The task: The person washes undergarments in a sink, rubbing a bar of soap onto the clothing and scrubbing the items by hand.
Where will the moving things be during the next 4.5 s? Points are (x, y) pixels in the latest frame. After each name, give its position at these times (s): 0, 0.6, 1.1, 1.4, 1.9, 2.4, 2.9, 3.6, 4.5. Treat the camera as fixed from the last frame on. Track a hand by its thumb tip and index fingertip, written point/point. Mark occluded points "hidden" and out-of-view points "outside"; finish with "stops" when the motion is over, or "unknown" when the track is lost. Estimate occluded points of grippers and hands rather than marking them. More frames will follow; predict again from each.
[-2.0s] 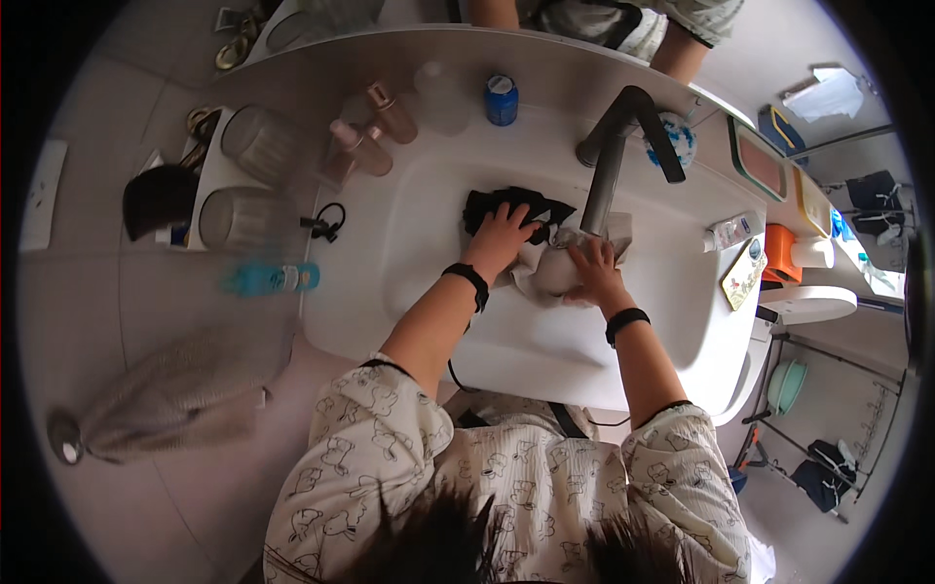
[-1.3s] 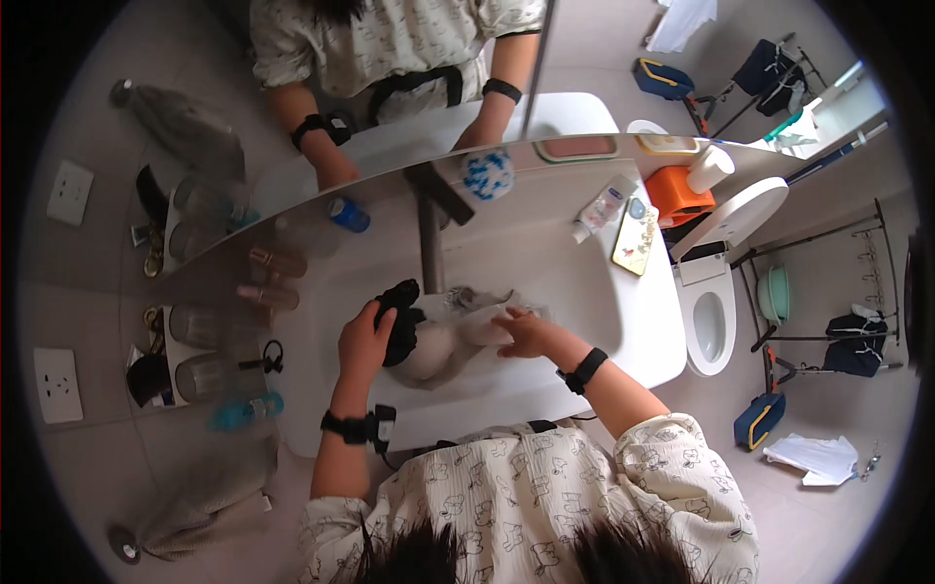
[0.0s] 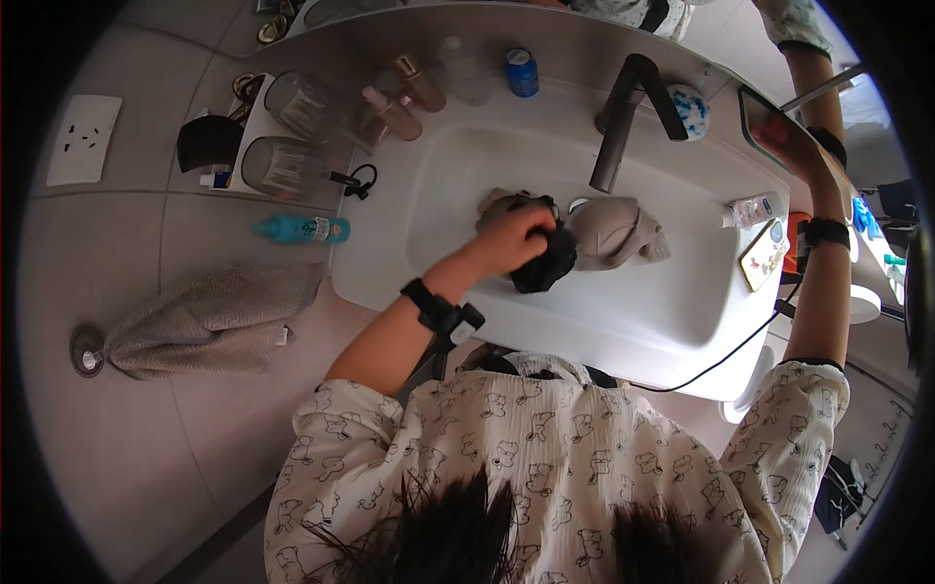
black underwear: (545, 254) (541, 240) (585, 259) (614, 304) (673, 286) (620, 319) (628, 274) (613, 242) (528, 224)
pink soap bar: (771, 130) (767, 124) (609, 238) (609, 233) (687, 284) (637, 242) (567, 266) (652, 249) (607, 234)
left hand: (543, 237)/(554, 233) (534, 260)/(521, 244) (592, 206)/(608, 216) (612, 235)/(631, 243) (676, 264)/(681, 271) (615, 280)/(638, 270) (570, 238)/(593, 231) (575, 211)/(606, 214) (545, 222)/(594, 225)
right hand: (753, 132)/(752, 122) (766, 137)/(768, 111) (613, 264)/(627, 237) (603, 242)/(604, 225) (688, 286)/(679, 253) (623, 240)/(643, 234) (551, 267)/(584, 229) (656, 236)/(650, 231) (590, 231)/(598, 227)

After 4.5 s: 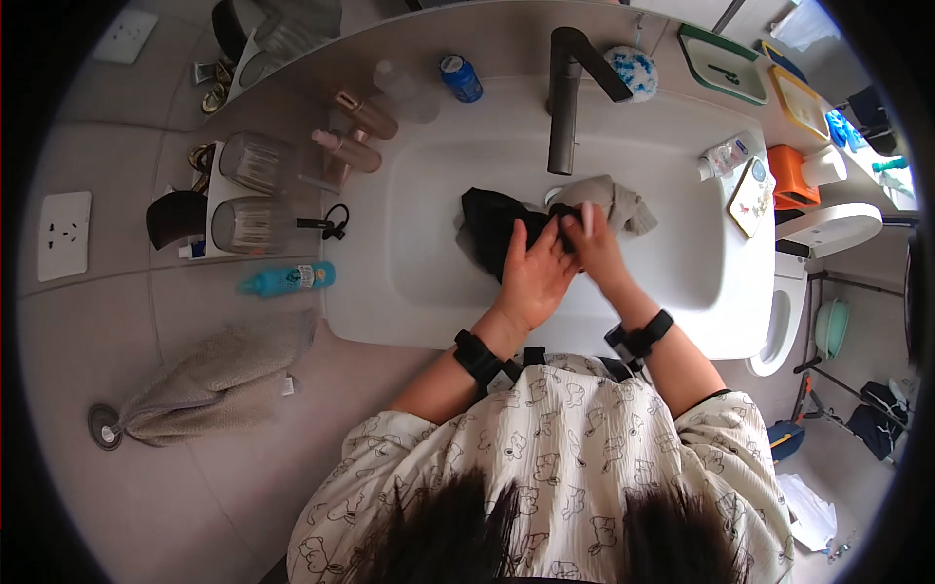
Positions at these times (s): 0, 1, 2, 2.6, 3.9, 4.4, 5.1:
black underwear: (504, 226) (571, 211) (506, 209) (494, 191) (578, 195) (569, 201) (578, 220)
pink soap bar: (587, 219) (531, 246) (568, 206) (537, 206) hidden (533, 220) (581, 213)
left hand: (519, 220)/(571, 213) (557, 212)/(594, 208) (474, 191)/(503, 186) (525, 198)/(549, 200) (571, 208)/(592, 203) (541, 210)/(576, 202) (550, 214)/(578, 226)
right hand: (570, 219)/(579, 213) (552, 231)/(574, 203) (579, 228)/(581, 220) (530, 215)/(542, 196) (577, 195)/(587, 182) (532, 227)/(542, 208) (603, 194)/(597, 186)

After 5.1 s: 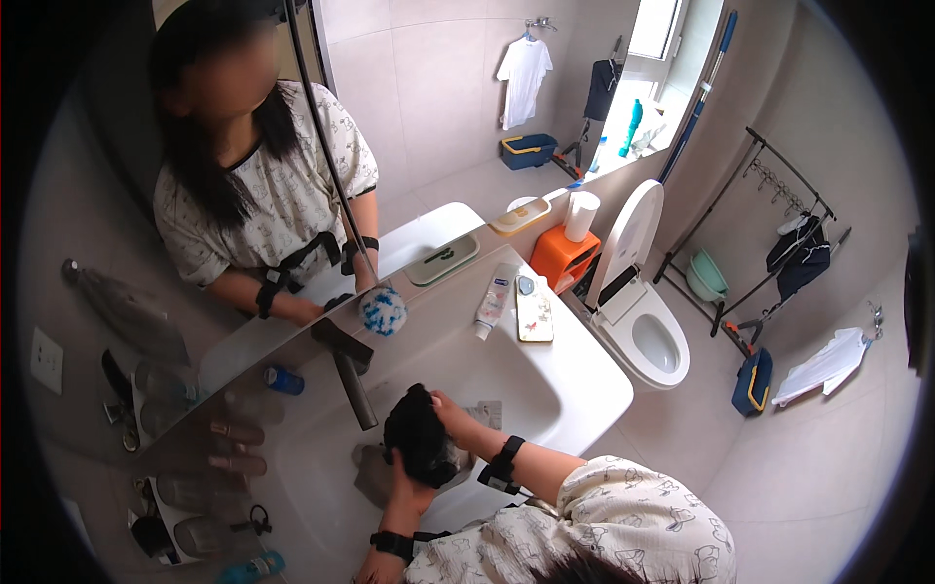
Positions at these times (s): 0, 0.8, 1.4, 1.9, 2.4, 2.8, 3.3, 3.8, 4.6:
black underwear: (419, 435) (449, 436) (414, 429) (420, 446) (437, 455) (417, 442) (405, 446) (433, 432) (431, 451)
pink soap bar: (418, 429) (451, 397) (411, 429) (406, 475) (416, 418) (410, 472) (405, 460) (450, 397) (412, 406)
left hand: (394, 446)/(423, 438) (424, 432)/(444, 422) (402, 445)/(417, 430) (408, 441)/(421, 424) (424, 442)/(442, 433) (412, 448)/(431, 436) (408, 467)/(415, 446) (405, 449)/(422, 458) (414, 458)/(423, 442)
right hand: (423, 405)/(418, 400) (436, 410)/(438, 403) (405, 436)/(411, 418) (399, 470)/(399, 449) (409, 427)/(422, 407) (408, 466)/(405, 444) (404, 466)/(407, 438) (438, 413)/(436, 409) (400, 433)/(409, 416)

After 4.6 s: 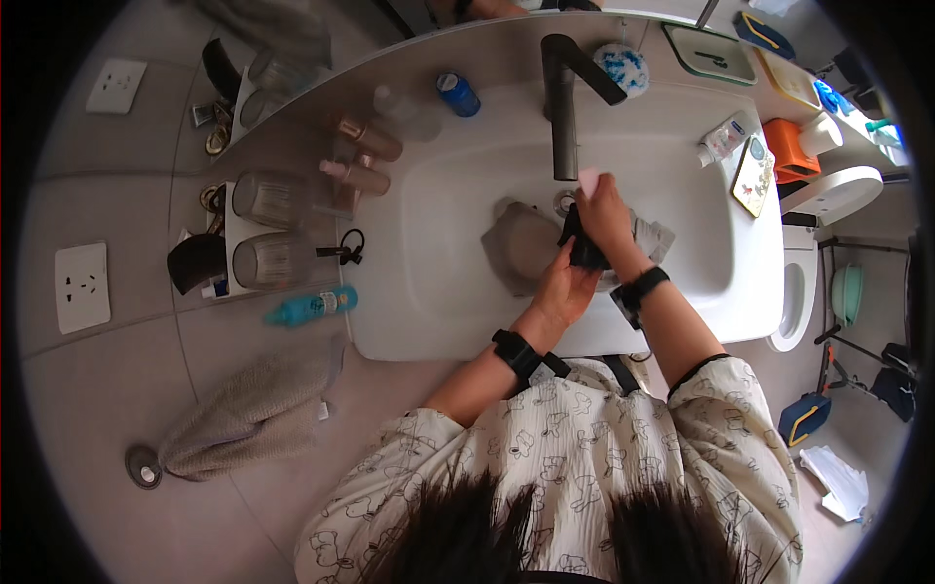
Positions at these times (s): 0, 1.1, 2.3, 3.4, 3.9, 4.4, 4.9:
black underwear: (583, 242) (567, 259) (609, 232) (561, 243) (560, 213) (585, 262) (553, 213)
pink soap bar: (589, 184) (589, 216) (639, 198) (576, 228) (541, 267) (605, 189) (594, 213)
left hand: (561, 241)/(577, 229) (546, 234)/(574, 241) (521, 212)/(533, 218) (537, 234)/(579, 235) (541, 227)/(573, 217) (566, 217)/(598, 220) (544, 215)/(577, 216)
right hand: (561, 207)/(579, 194) (580, 220)/(570, 216) (618, 213)/(607, 196) (567, 250)/(571, 226) (540, 261)/(550, 229) (580, 195)/(587, 183) (581, 221)/(589, 205)

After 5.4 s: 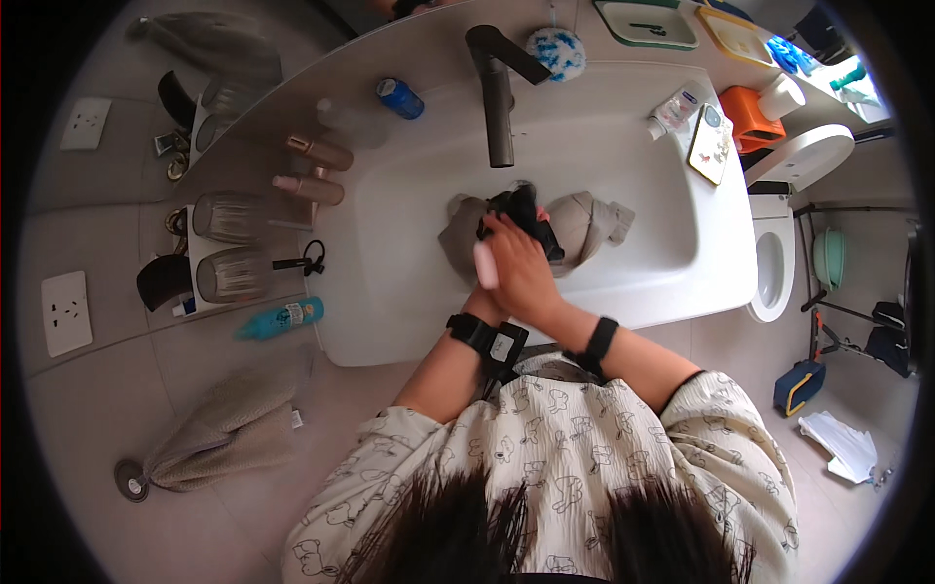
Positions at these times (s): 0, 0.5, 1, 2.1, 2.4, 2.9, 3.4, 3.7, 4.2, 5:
black underwear: (520, 218) (540, 234) (539, 203) (506, 198) (554, 233) (516, 208) (514, 214) (483, 250) (402, 251) (417, 254)
beige bra: (562, 232) (562, 232) (562, 232) (562, 232) (562, 232) (562, 232) (562, 232) (573, 233) (540, 235) (523, 212)
pink soap bar: (485, 264) (543, 177) (555, 171) (501, 229) (491, 243) (473, 267) (490, 236) (549, 212) (619, 185) (530, 216)
left hand: (501, 227)/(534, 213) (518, 231)/(536, 218) (502, 212)/(514, 213) (493, 221)/(521, 211) (533, 193)/(546, 194) (497, 234)/(511, 220) (485, 236)/(516, 231) (455, 250)/(468, 239) (474, 252)/(456, 233) (521, 191)/(555, 188)
right hand: (493, 244)/(497, 221) (519, 191)/(531, 184) (535, 193)/(537, 173) (502, 238)/(504, 216) (556, 186)/(534, 197) (489, 250)/(495, 230) (486, 235)/(498, 216) (562, 224)/(568, 209) (614, 203)/(621, 196) (519, 240)/(523, 219)

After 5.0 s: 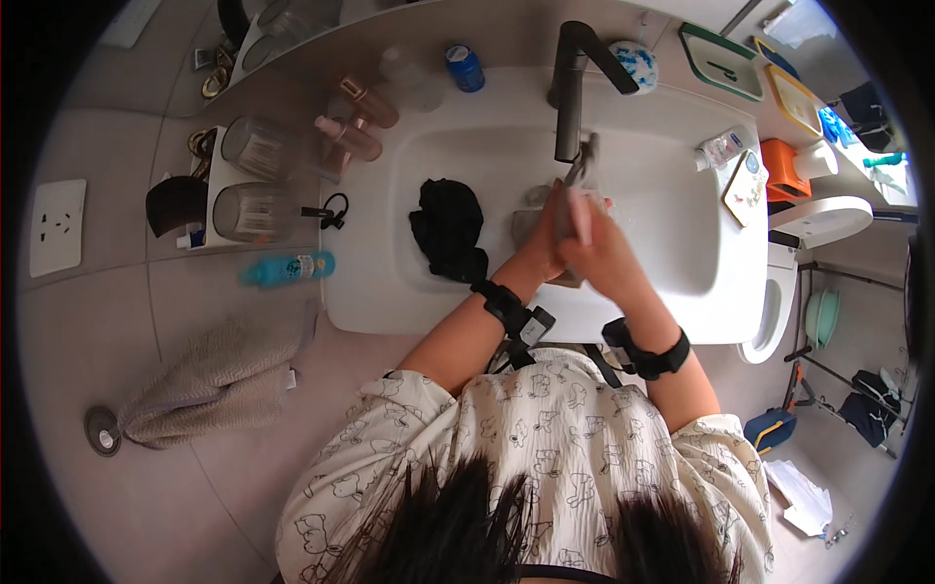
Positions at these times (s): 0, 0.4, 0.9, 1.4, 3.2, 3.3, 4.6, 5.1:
pink soap bar: (579, 215) (586, 189) (581, 199) (577, 208) (531, 236) (538, 214) (621, 195) (593, 221)
left hand: (568, 189)/(597, 193) (560, 202)/(594, 196) (569, 208)/(599, 214) (569, 193)/(565, 186) (514, 195)/(553, 193) (517, 194)/(554, 191) (510, 191)/(549, 189) (543, 204)/(548, 196)
right hand: (564, 236)/(569, 216) (566, 226)/(576, 197) (567, 219)/(578, 190) (564, 212)/(570, 192) (541, 232)/(549, 207) (538, 219)/(551, 193) (608, 190)/(598, 200) (587, 221)/(589, 216)

